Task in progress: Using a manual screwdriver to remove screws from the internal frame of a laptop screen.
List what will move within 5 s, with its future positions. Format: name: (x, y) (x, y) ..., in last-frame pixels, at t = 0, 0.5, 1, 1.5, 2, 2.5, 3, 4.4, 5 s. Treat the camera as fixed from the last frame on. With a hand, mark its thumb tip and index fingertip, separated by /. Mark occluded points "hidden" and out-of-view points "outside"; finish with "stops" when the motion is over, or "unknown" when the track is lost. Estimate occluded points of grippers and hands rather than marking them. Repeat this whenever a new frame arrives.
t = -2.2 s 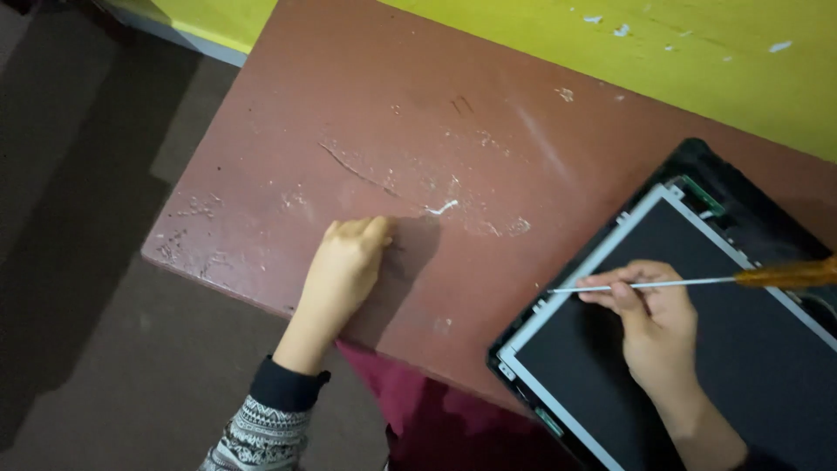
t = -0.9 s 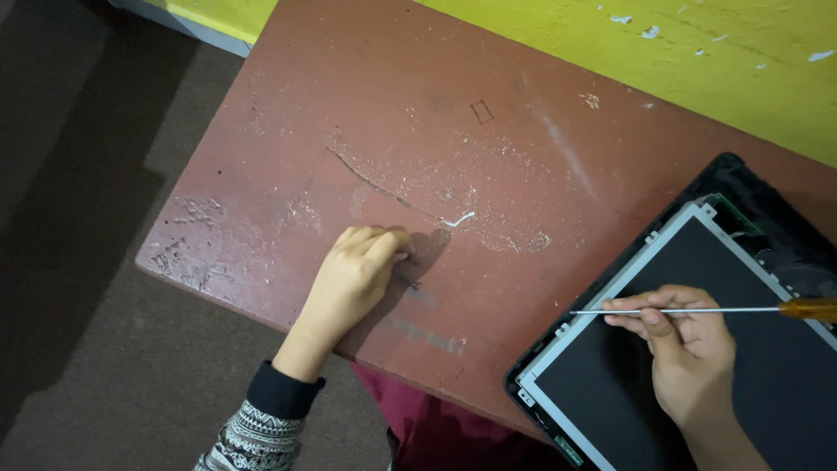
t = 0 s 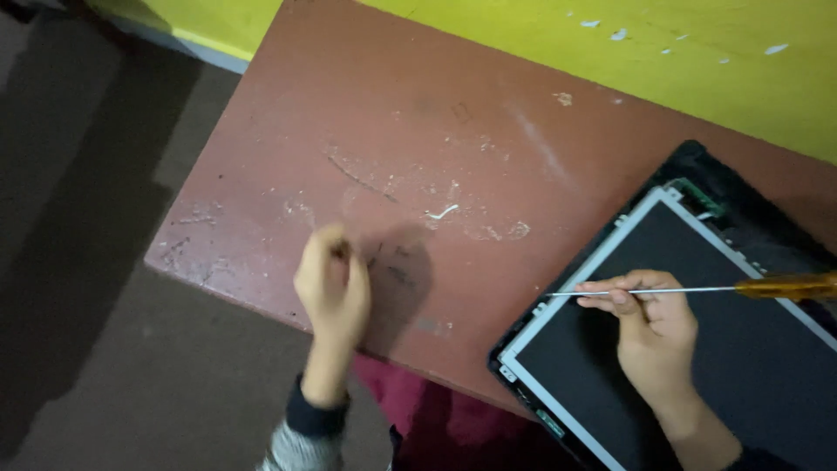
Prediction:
screwdriver with amber handle: (740, 288) (731, 314) (655, 378) (648, 362) (600, 350) (630, 385) (620, 379) (672, 429) (586, 467)
laptop screen assembly in black lid: (739, 386) (757, 416) (739, 420) (754, 436) stops
left hand: (346, 248)/(348, 240) (529, 400)/(503, 344) (517, 442)/(497, 388) (515, 440)/(501, 387) (497, 431)/(500, 398) outside/(765, 403) outside/(723, 424) (645, 455)/(636, 378) (551, 410)/(543, 389)
right hand: (616, 288)/(620, 284) (619, 319)/(609, 312) (573, 366)/(563, 371) (571, 367)/(557, 365) (568, 368)/(548, 373) (568, 371)/(529, 370) (541, 361)/(514, 348) outside/(715, 380) outside

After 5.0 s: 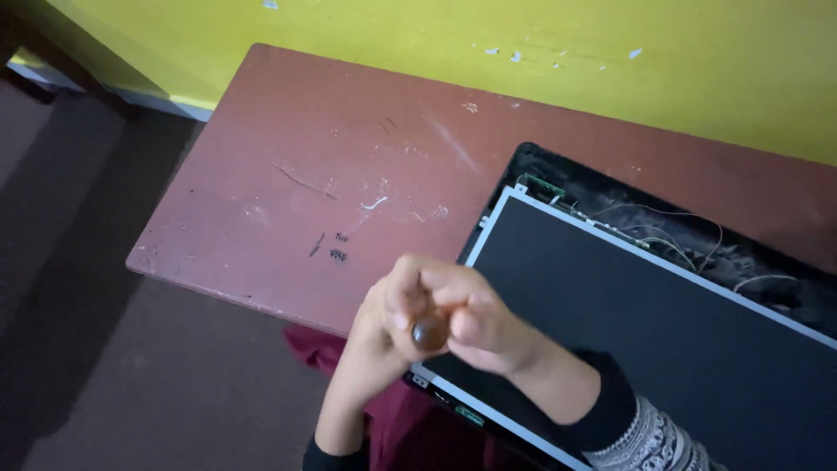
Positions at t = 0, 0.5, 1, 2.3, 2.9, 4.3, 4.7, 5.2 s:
screwdriver with amber handle: (428, 330) (410, 266) (417, 275) (439, 257) (457, 264) (472, 272) (543, 186) (551, 177)
left hand: (442, 329)/(430, 309) (437, 307)/(428, 308) (455, 318)/(424, 299) (436, 310)/(432, 304) (415, 304)/(417, 299) (428, 298)/(422, 303) (329, 246)/(317, 256) (315, 224)/(307, 227)
right hand: (457, 320)/(408, 326) (427, 234)/(391, 265) (413, 285)/(406, 293) (431, 303)/(445, 298) (430, 290)/(453, 300) (451, 291)/(447, 306) (473, 227)/(467, 226) (506, 205)/(499, 200)

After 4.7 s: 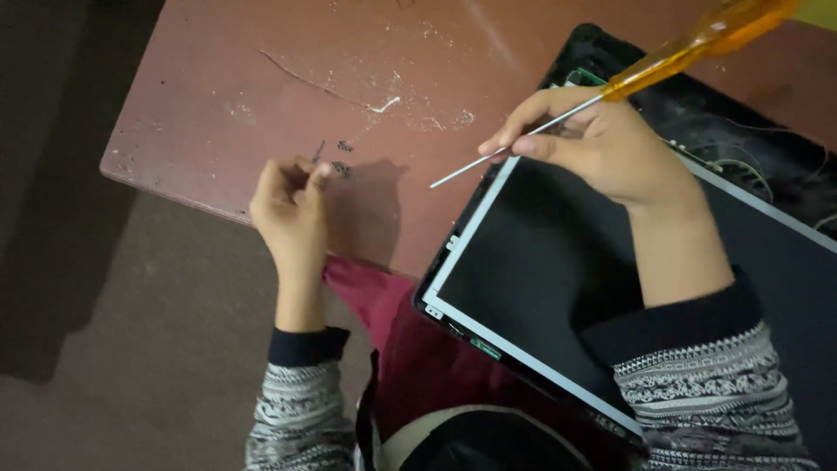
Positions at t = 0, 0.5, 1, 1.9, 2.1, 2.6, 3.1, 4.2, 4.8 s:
left hand: (325, 166)/(311, 177) (310, 137)/(300, 140) (322, 132)/(320, 130) (333, 141)/(345, 139) (321, 142)/(344, 126) (323, 150)/(333, 152) (329, 143)/(334, 153) (310, 151)/(326, 151) (322, 139)/(321, 150)
right hand: (506, 147)/(498, 146) (545, 119)/(538, 113) (549, 126)/(541, 120) (552, 127)/(540, 120) (548, 127)/(537, 119) stops

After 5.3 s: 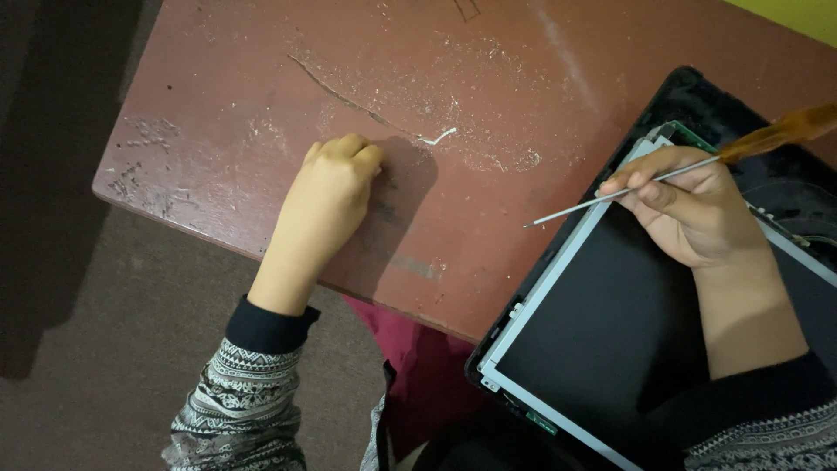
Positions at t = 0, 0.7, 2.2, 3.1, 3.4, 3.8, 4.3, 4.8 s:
screwdriver with amber handle: (727, 154) (724, 156) (782, 133) (755, 336) (690, 363) (696, 348) (644, 336) (617, 360)
laptop screen assembly in black lid: (741, 353) (741, 353) (741, 353) (761, 396) (750, 405) (757, 424) stops
left hand: (353, 172)/(370, 177) (356, 168)/(369, 176) (341, 169)/(336, 140) (526, 455)/(482, 375) outside/(466, 387) outside/(472, 399) outside/(685, 355) (762, 468)/(625, 436)
right hand: (640, 191)/(631, 182) (635, 192)/(624, 182) (684, 151)/(666, 148) (663, 336)/(621, 311) (611, 355)/(584, 335) (611, 347)/(579, 327) (587, 342)/(557, 354) (539, 328)/(563, 333)

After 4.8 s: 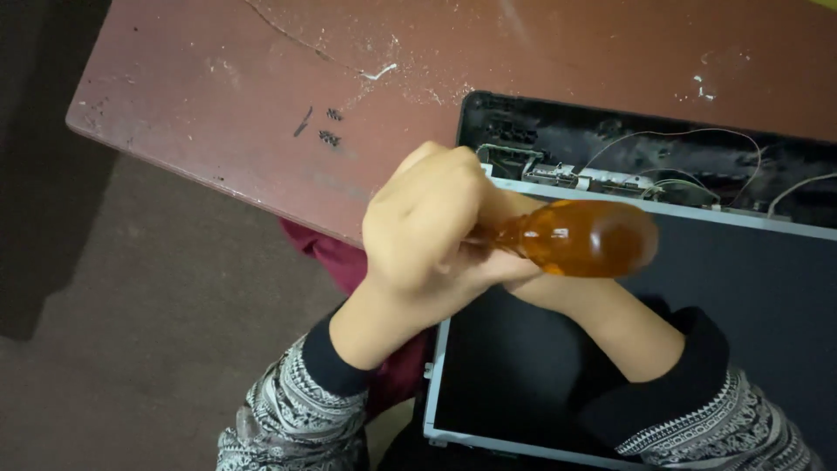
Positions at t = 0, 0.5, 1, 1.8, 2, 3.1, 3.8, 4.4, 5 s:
screwdriver with amber handle: (513, 235) (498, 224) (497, 195) (491, 226) (512, 208) (499, 247) (553, 221) (496, 257) (511, 237)
left hand: (559, 238)/(461, 238) (495, 225)/(526, 196) (501, 264)/(479, 137) (527, 226)/(515, 169) (507, 218)/(547, 158) (486, 247)/(454, 211) (461, 231)/(464, 245) (459, 234)/(457, 241) (480, 233)/(469, 241)
right hand: (474, 244)/(493, 245) (453, 238)/(433, 228) (475, 258)/(449, 240) (467, 228)/(466, 237) (471, 226)/(468, 231) (547, 337)/(495, 230) (704, 244)/(542, 257) (545, 230)/(474, 314) (568, 393)/(527, 208)

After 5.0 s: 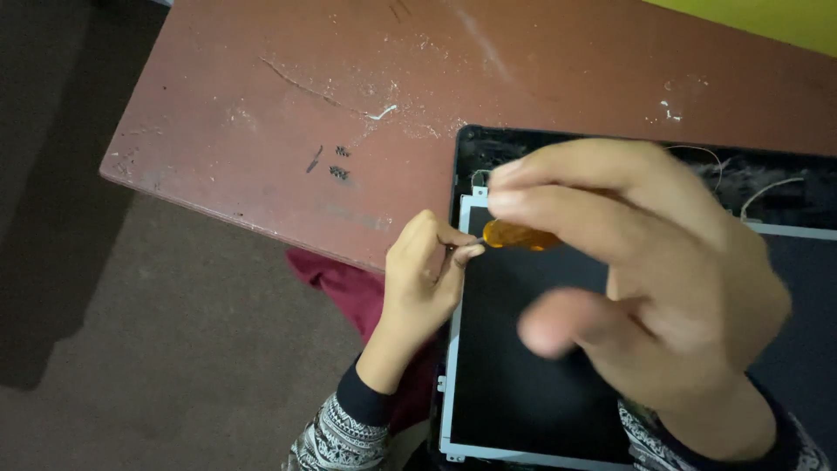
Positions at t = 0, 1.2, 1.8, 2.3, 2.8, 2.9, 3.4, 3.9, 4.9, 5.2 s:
screwdriver with amber handle: (500, 234) (491, 237) (478, 234) (528, 188) (535, 212) (525, 218) (481, 201) (550, 232) (640, 125) (636, 124)
left hand: (474, 239)/(466, 247) (446, 248)/(446, 266) (463, 247)/(446, 241) (385, 262)/(373, 270) (407, 267)/(416, 276) (430, 249)/(436, 238) (468, 242)/(443, 243) (465, 254)/(455, 250) (450, 238)/(448, 244) (455, 236)/(452, 241)
right hand: (540, 326)/(506, 202) (593, 183)/(446, 280) (449, 244)/(444, 233) (463, 244)/(471, 221) (466, 232)/(454, 223) (469, 227)/(468, 221) (464, 244)/(456, 240) (476, 240)/(463, 241) (523, 187)/(532, 181) (521, 187)/(529, 181)

